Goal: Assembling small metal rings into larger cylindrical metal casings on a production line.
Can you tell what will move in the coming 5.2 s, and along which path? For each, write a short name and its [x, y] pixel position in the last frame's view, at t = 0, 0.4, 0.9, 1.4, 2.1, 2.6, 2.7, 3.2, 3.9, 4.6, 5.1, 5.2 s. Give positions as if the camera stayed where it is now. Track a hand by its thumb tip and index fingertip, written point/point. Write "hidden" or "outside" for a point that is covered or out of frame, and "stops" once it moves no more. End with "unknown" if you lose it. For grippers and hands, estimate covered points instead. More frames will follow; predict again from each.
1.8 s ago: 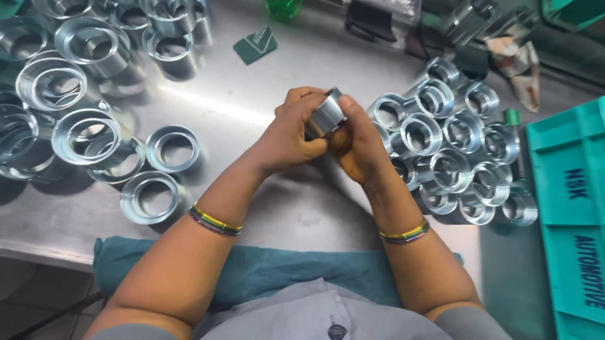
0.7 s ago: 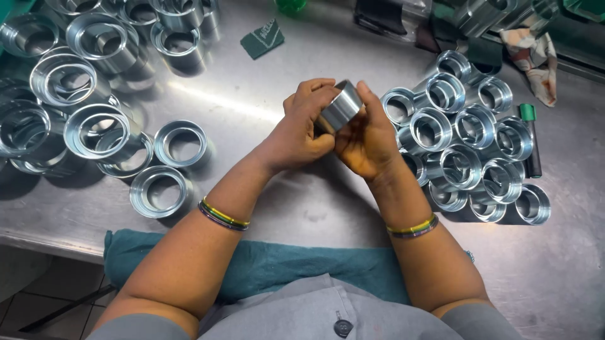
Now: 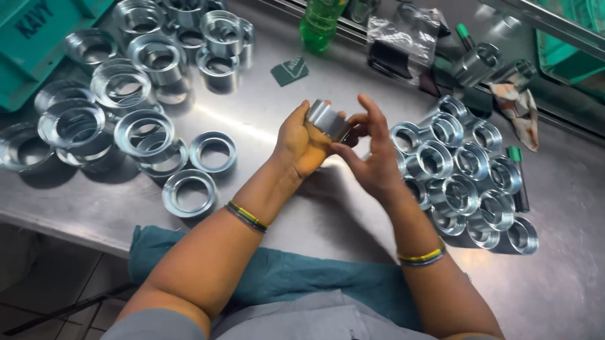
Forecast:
small shiny metal ring: [328, 120] [319, 128] [382, 103] [398, 108] stops
small shiny metal ring: [214, 153] [214, 153] [214, 153] [322, 118] [364, 127] [362, 137] [366, 131] [348, 120] [326, 131] [360, 131] [368, 130] [368, 130]
small shiny metal ring: [218, 69] [218, 69] [218, 69] [218, 69] [218, 69] [218, 69] [218, 69] [218, 69] [218, 69] [219, 82] [257, 95] [286, 94]
left hand: [302, 101]/[327, 108] [281, 85]/[334, 95] [295, 146]/[271, 131] [334, 140]/[323, 129] [344, 157]/[354, 126] [345, 162]/[356, 124] [344, 161]/[357, 124] [336, 125]/[338, 117] [296, 94]/[339, 107] [256, 105]/[233, 79] [274, 109]/[265, 104] [305, 108]/[295, 98]
right hand: [331, 144]/[365, 99] [308, 163]/[313, 128] [371, 115]/[377, 111] [356, 129]/[353, 126] [346, 135]/[353, 112] [374, 118]/[353, 123] [369, 123]/[351, 119] [374, 125]/[351, 130] [326, 146]/[326, 123] [353, 139]/[360, 125] [343, 141]/[349, 130] [344, 140]/[349, 128]

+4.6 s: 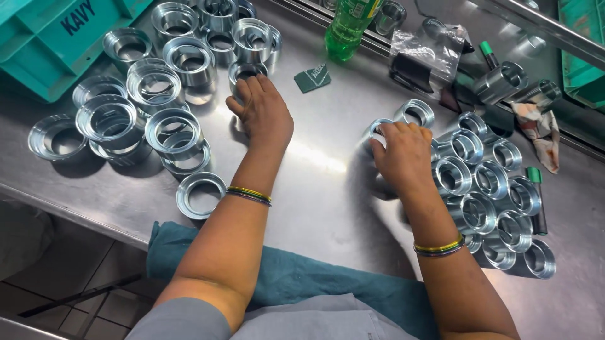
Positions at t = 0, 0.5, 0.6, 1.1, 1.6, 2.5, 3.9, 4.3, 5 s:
small shiny metal ring: [248, 77] [282, 93] [310, 93] [389, 140] [382, 139] [373, 127] [431, 139] [427, 145] [427, 145]
left hand: [280, 103]/[260, 77] [296, 108]/[288, 103] [327, 108]/[318, 98] [368, 168]/[389, 133] [367, 166]/[387, 133] [371, 136]/[376, 118] [302, 80]/[321, 81] [306, 82]/[322, 87] [305, 86]/[319, 89]
right hand: [372, 142]/[380, 128] [364, 141]/[370, 131] [365, 140]/[370, 129] [401, 126]/[374, 125] [380, 136]/[378, 116] [402, 124]/[379, 127] [408, 151]/[418, 149] [416, 114]/[417, 107] [408, 83]/[415, 113]

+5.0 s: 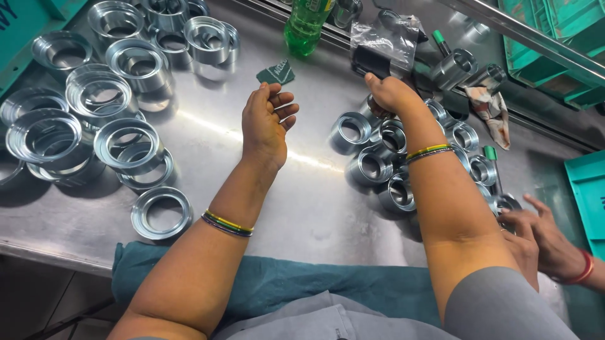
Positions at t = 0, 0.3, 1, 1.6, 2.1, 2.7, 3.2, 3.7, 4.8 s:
small shiny metal ring: [376, 106] [373, 103] [418, 110] stops
small shiny metal ring: [351, 131] [351, 131] [351, 131] [351, 131] [351, 131] hidden hidden [343, 133] [368, 149]
small shiny metal ring: [207, 40] [207, 40] [207, 40] [205, 26] [232, 94] [337, 135] [255, 80] [259, 83] [263, 84]
left hand: [263, 86]/[278, 88] [263, 87]/[278, 88] [215, 72]/[229, 66] [266, 82]/[261, 68] [302, 90]/[294, 74] [332, 164]/[340, 136] [272, 99]/[265, 88] [275, 102]/[268, 92] [275, 101]/[270, 92]
right hand: [365, 77]/[374, 106] [365, 114]/[374, 106] [255, 88]/[255, 61] [208, 60]/[187, 12] [238, 130]/[228, 83] [365, 108]/[340, 119] [322, 133]/[343, 100] [340, 129]/[365, 99] [380, 155]/[379, 134]

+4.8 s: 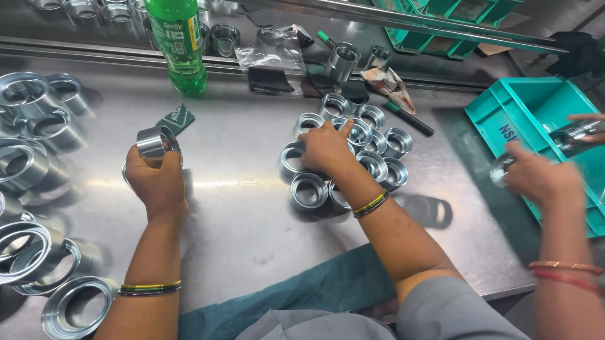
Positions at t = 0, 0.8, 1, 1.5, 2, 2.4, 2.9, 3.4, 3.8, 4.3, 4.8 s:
small shiny metal ring: [296, 159] [365, 155] [367, 156] hidden hidden hidden hidden hidden hidden hidden hidden
small shiny metal ring: [154, 143] [154, 141] [155, 143] [136, 139] [147, 136] [169, 140] [224, 151] [222, 152] [220, 151] [228, 152] [227, 153]
small shiny metal ring: [308, 193] [308, 193] [308, 193] [305, 188] [320, 182] [331, 176] stops
small shiny metal ring: [340, 195] [340, 195] [340, 195] [360, 188] [368, 179] stops
left hand: [175, 153]/[164, 147] [178, 150]/[168, 144] [182, 149]/[170, 141] [172, 147]/[160, 139] [182, 146]/[172, 139] [195, 152]/[184, 134] [232, 177]/[226, 151] [236, 181]/[231, 160] [238, 179]/[227, 151] stops
right hand: [307, 161]/[300, 141] [370, 156]/[370, 138] [358, 152]/[368, 132] [299, 193]/[298, 174] [309, 164]/[310, 138] [209, 183]/[209, 146] [247, 138]/[221, 157] [235, 147]/[229, 140] [232, 158]/[226, 135] [238, 150]/[230, 141] [249, 141]/[229, 147]

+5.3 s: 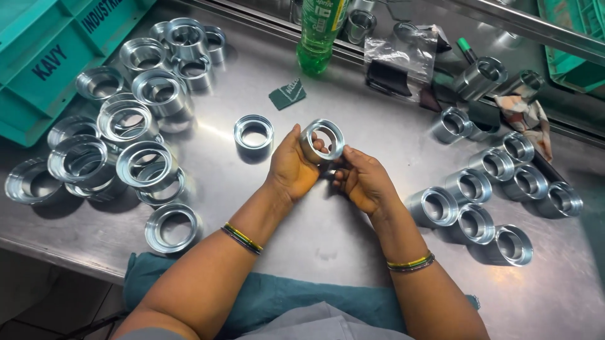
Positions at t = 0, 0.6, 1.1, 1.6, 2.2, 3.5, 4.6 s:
small shiny metal ring: [322, 141] [407, 152] [389, 147] [369, 141] [355, 157] [362, 147] [349, 157]
small shiny metal ring: [253, 135] [259, 126] [300, 124] [273, 120] [277, 124] stops
left hand: [296, 125]/[312, 136] [287, 149]/[269, 143] [315, 135]/[302, 131] [288, 135]/[282, 128] [359, 179]/[359, 134] [344, 161]/[345, 136] [345, 183]/[362, 135]
right hand: [348, 145]/[336, 152] [390, 165]/[404, 159] [401, 147]/[424, 136] [397, 133]/[380, 139] [367, 145]/[353, 150] [385, 140]/[370, 144] [365, 148]/[350, 152]

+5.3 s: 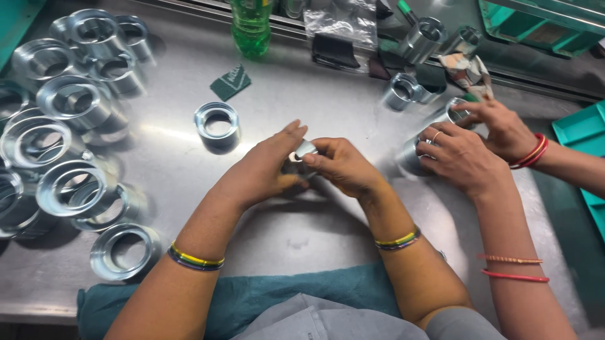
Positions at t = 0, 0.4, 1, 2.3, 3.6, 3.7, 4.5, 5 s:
small shiny metal ring: [302, 158] [389, 120] [399, 129] [399, 129] [399, 129] [399, 129] hidden hidden
small shiny metal ring: [217, 125] [217, 117] [307, 143] [300, 137] [304, 134] [304, 128] [286, 164] [407, 128]
left hand: [305, 181]/[305, 128] [244, 141]/[230, 129] [297, 170]/[305, 140] [319, 170]/[311, 137] [296, 136]/[311, 133] [293, 134]/[309, 133] [281, 125]/[274, 131] [116, 115]/[75, 97]
right hand: [308, 157]/[299, 156] [376, 131]/[382, 129] [317, 124]/[296, 131] [321, 124]/[284, 146] [312, 133]/[301, 122] [306, 144]/[302, 118] [286, 164]/[292, 169] [381, 130]/[396, 116]

